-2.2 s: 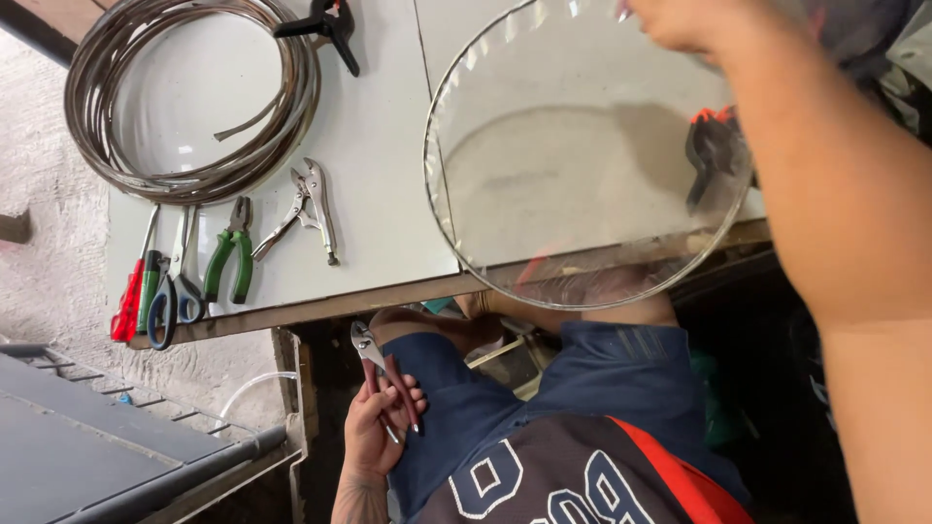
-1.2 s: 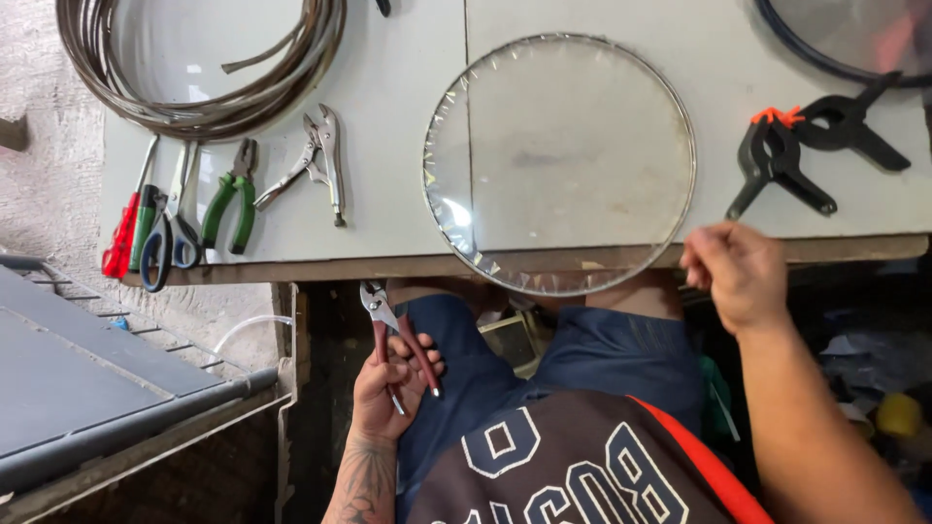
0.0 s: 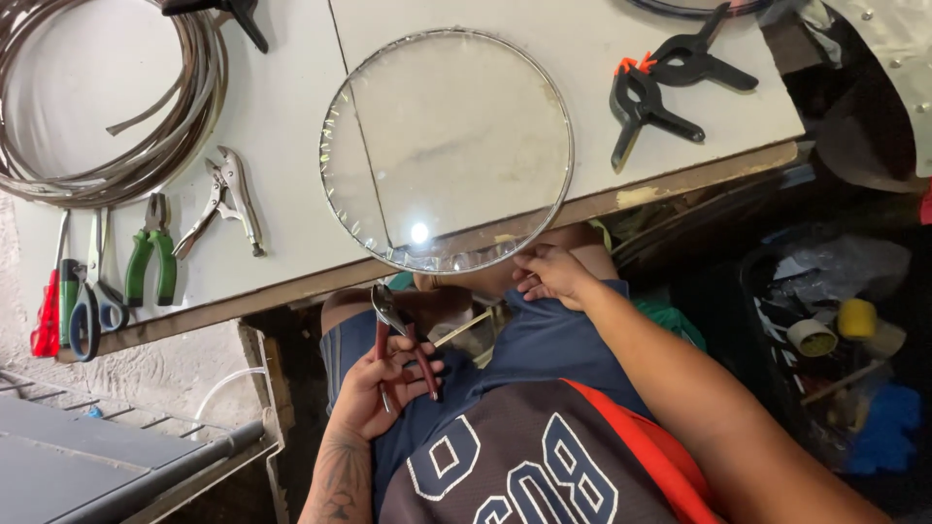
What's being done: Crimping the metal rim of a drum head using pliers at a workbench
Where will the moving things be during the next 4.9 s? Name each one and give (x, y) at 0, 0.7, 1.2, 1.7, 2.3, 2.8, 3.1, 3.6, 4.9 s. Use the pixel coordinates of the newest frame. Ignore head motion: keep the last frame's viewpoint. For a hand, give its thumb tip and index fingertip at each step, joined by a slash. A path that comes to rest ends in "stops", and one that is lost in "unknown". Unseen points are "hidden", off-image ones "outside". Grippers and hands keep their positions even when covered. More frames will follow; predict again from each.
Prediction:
clear drum head with metal rim: (447, 151) (447, 151) (478, 138) (496, 131) (473, 129) (471, 130) (471, 130) (471, 130) (481, 135)
red-handled slip-joint pliers: (395, 335) (392, 333) (386, 334) (420, 316) (412, 306) (409, 316) (400, 318) (414, 318) (404, 300)
black spring clamp with orange tips: (641, 108) (641, 108) (641, 108) (641, 108) (641, 108) (640, 103) (682, 110) (694, 103) (694, 103)
left hand: (402, 370)/(410, 345) (401, 370)/(409, 343) (402, 376)/(407, 346) (427, 372)/(440, 342) (422, 367)/(435, 340) (416, 370)/(434, 343) (412, 373)/(428, 342) (418, 374)/(436, 345) (408, 350)/(419, 334)
right hand: (515, 257)/(518, 261) (495, 288)/(493, 280) (523, 238)/(525, 235) (581, 218)/(590, 193) (567, 205)/(591, 198) (639, 133)/(644, 112) (698, 136)/(701, 114) (595, 183)/(608, 190) (585, 149)/(574, 124)

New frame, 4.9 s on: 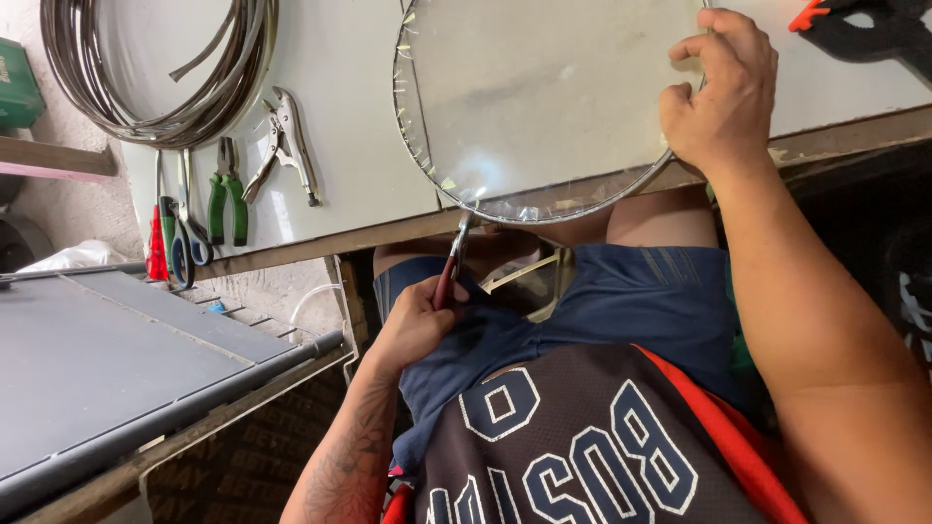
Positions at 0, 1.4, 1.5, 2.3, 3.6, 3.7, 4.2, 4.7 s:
clear drum head with metal rim: (553, 76) (565, 79) (567, 84) (564, 80) (522, 41) (512, 28) outside outside
red-handled slip-joint pliers: (451, 265) (452, 265) (456, 268) (482, 275) (483, 243) (485, 233) (496, 228) (497, 227)
left hand: (451, 317)/(465, 301) (450, 323)/(459, 310) (455, 324)/(465, 308) (479, 330)/(490, 315) (474, 301)/(487, 291) (479, 293)/(498, 276) (498, 287)/(518, 259) (494, 290)/(511, 264)
right hand: (691, 94)/(680, 59) (684, 152)/(705, 101) (700, 174)/(725, 159) (630, 211)/(627, 220) (647, 25)/(644, 25) (631, 35)/(627, 22) (644, 25)/(631, 27) outside

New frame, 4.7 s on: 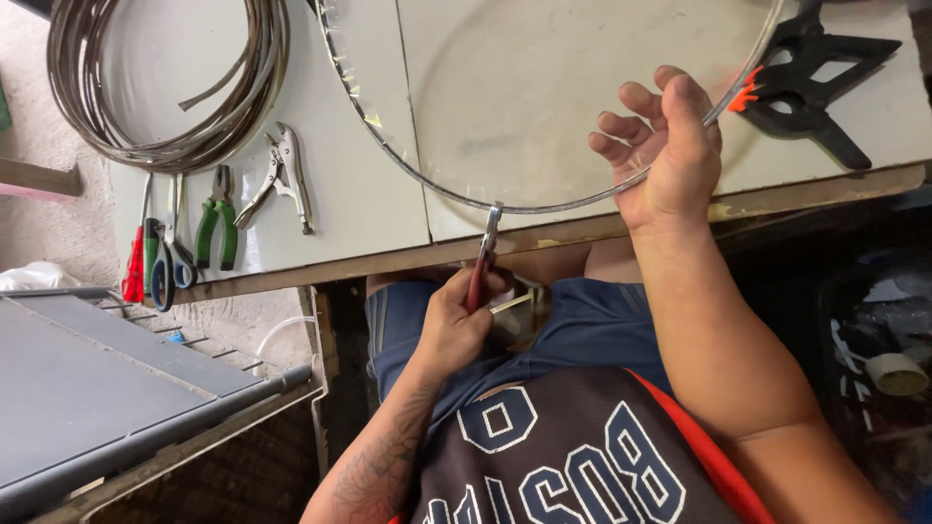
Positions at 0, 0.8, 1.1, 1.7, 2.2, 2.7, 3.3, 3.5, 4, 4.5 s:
clear drum head with metal rim: (546, 44) (556, 48) (553, 54) (581, 54) (574, 56) (582, 54) (568, 49) (570, 49) (573, 49) (589, 45)
red-handled slip-joint pliers: (484, 259) (479, 274) (472, 278) (471, 278) (482, 278) (491, 275) (474, 271) (473, 266) (478, 271) (486, 268)
left hand: (479, 318)/(496, 294) (473, 322)/(483, 315) (465, 327)/(490, 298) (469, 330)/(491, 305) (489, 323)/(496, 308) (486, 324)/(499, 309) (462, 323)/(485, 291) (462, 319)/(481, 304) (474, 322)/(487, 311) (484, 323)/(501, 311)
right hand: (678, 78)/(662, 78) (737, 101)/(685, 101) (821, 40)/(795, 37) (772, 92)/(763, 83) (740, 107)/(734, 97) (728, 117)/(725, 103) (814, 44)/(790, 34) (799, 55)/(778, 46) (781, 85)/(754, 73) (762, 114)/(738, 100)

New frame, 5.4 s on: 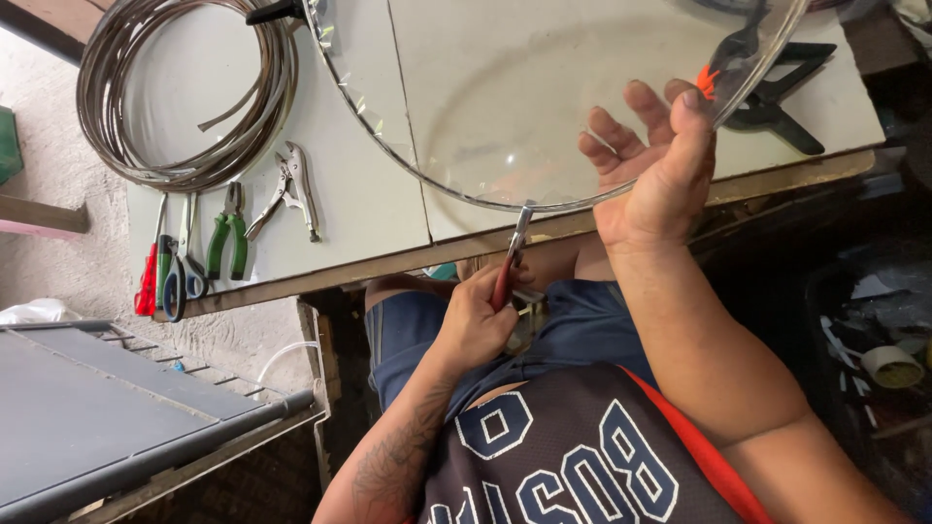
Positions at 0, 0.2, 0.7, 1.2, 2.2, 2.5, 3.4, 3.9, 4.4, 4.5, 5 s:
clear drum head with metal rim: (553, 47) (553, 48) (533, 47) (526, 56) (563, 54) (561, 54) (573, 53) (579, 55) (581, 57) (581, 56) (551, 67)
red-handled slip-joint pliers: (511, 259) (510, 256) (476, 255) (472, 267) (480, 265) (478, 260) (498, 267) (504, 269) (511, 272) (513, 275) (461, 266)
left hand: (505, 310)/(529, 276) (501, 307)/(517, 295) (465, 306)/(489, 274) (468, 299)/(495, 265) (478, 308)/(502, 278) (475, 309)/(503, 281) (495, 304)/(507, 301) (497, 312)/(521, 295) (501, 319)/(531, 290) (502, 318)/(530, 295) (456, 289)/(465, 287)
right hand: (686, 100)/(668, 95) (682, 102)/(663, 99) (731, 20)/(715, 27) (701, 46)/(686, 50) (731, 68)/(712, 65) (737, 76)/(712, 76) (731, 118)/(709, 105) (731, 120)/(707, 105) (720, 125)/(699, 115) (714, 129)/(697, 116) (807, 76)/(774, 50)

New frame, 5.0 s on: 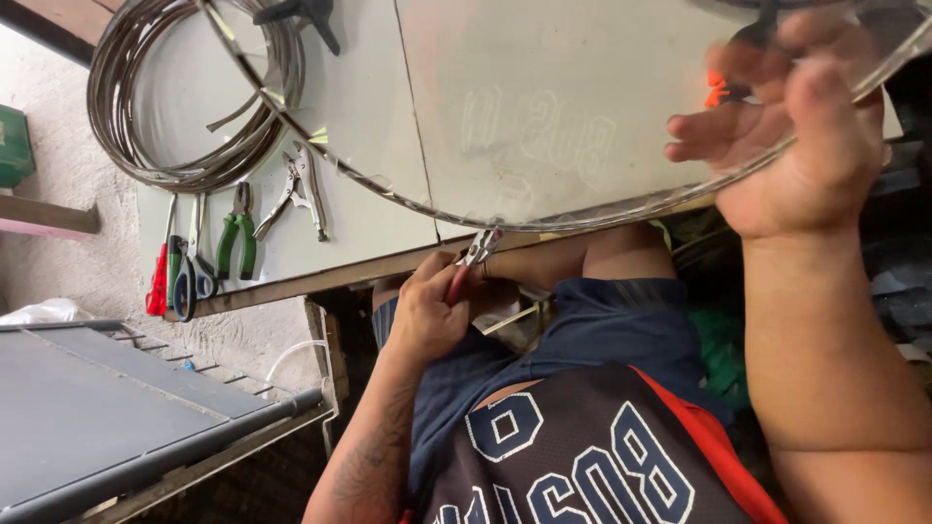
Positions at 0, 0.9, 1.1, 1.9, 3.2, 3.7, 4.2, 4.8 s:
clear drum head with metal rim: (561, 61) (561, 56) (563, 55) (568, 54) (532, 82) (528, 75) (597, 59) (600, 60)
red-handled slip-joint pliers: (469, 263) (475, 265) (474, 265) (489, 266) (498, 278) (499, 276) (505, 267) (507, 266)
left hand: (464, 286)/(474, 284) (472, 306)/(493, 283) (471, 308)/(487, 298) (489, 310)/(508, 284) (492, 311)/(520, 272) (492, 309)/(509, 301) (499, 307)/(526, 275) (503, 303)/(528, 280)
right hand: (826, 66)/(791, 40) (766, 51)/(735, 71) (760, 57)/(731, 72) (748, 78)/(717, 84) (892, 207)/(841, 172) (879, 179)/(844, 157) (846, 123)/(799, 128) (819, 119)/(775, 122)

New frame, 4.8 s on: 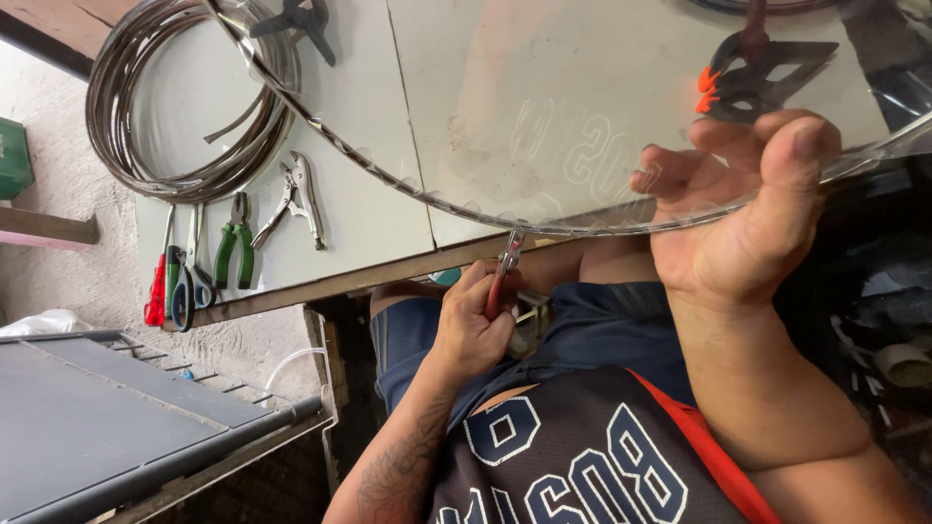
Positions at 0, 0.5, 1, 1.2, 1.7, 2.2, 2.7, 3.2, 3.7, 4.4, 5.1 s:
clear drum head with metal rim: (590, 70) (598, 65) (575, 60) (578, 70) (583, 63) (590, 61) (589, 61) (588, 61) (585, 57) (558, 67) (551, 71)
red-handled slip-joint pliers: (504, 272) (502, 275) (474, 273) (474, 276) (477, 270) (479, 270) (492, 274) (496, 276) (501, 273) (504, 288) (502, 286)
left hand: (501, 309)/(525, 287) (494, 312)/(508, 310) (467, 314)/(492, 286) (471, 315)/(495, 293) (478, 315)/(497, 295) (480, 310)/(496, 299) (494, 313)/(514, 291) (491, 322)/(513, 303) (496, 317)/(509, 313) (506, 312)/(522, 299) (495, 309)/(507, 308)
right hand: (804, 126)/(762, 129) (774, 130)/(742, 129) (837, 60)/(840, 21) (813, 63)/(819, 38) (773, 76)/(780, 53) (757, 85)/(763, 65) (743, 93)/(744, 74) (731, 98)/(735, 82) (723, 103)/(722, 91) (696, 110)/(698, 98) (683, 129)/(690, 107)

